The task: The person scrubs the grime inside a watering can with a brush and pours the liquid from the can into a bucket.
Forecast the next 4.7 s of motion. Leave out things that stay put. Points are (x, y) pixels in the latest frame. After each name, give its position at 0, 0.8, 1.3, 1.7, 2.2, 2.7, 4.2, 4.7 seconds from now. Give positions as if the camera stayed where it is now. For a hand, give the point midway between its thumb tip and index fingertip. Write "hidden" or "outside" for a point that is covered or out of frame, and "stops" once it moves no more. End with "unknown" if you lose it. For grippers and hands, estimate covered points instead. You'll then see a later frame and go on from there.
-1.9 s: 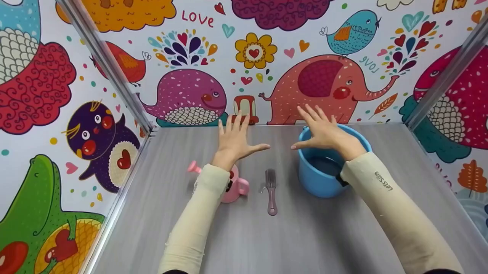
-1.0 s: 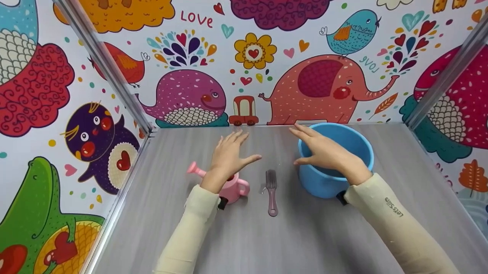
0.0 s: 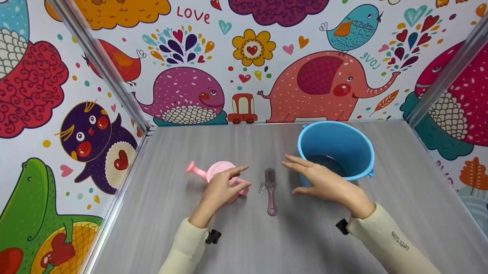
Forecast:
pink watering can: (219, 174) (219, 174) (219, 174) (219, 174) (223, 181) (222, 181) (241, 179) (246, 180)
mauve scrub brush: (271, 192) (271, 192) (271, 192) (271, 192) (271, 191) (267, 193) (264, 173) (262, 170)
left hand: (248, 178) (247, 195) (246, 200) (249, 196) (247, 189) (247, 189) (246, 201) (253, 205)
right hand: (286, 182) (284, 199) (284, 200) (277, 203) (270, 209) (278, 207) (272, 172) (259, 165)

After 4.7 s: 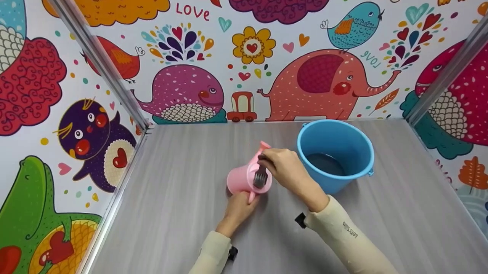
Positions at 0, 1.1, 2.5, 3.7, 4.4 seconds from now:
mauve scrub brush: (262, 169) hidden (257, 178) stops

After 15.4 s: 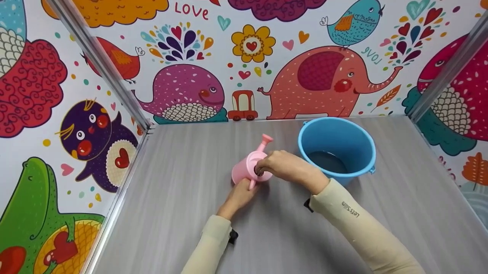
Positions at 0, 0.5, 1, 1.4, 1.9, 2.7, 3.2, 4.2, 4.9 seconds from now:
right hand: (257, 176) (262, 178) (262, 170) stops

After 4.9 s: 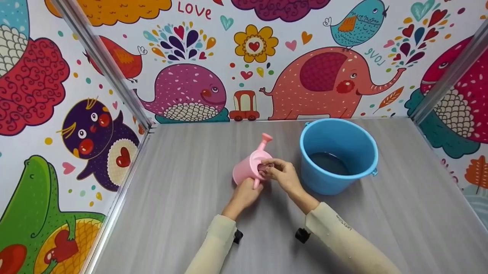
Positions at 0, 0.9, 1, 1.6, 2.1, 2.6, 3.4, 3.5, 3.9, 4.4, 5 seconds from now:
mauve scrub brush: (265, 168) (266, 165) (265, 165) (263, 165) (267, 166) (265, 165) (272, 159) (275, 151) (294, 163) (274, 180) (272, 183)
right hand: (265, 168) (269, 164) (265, 166) (264, 163) (268, 162) (264, 163) (276, 150) (284, 143) (297, 158) (279, 194) (277, 177)

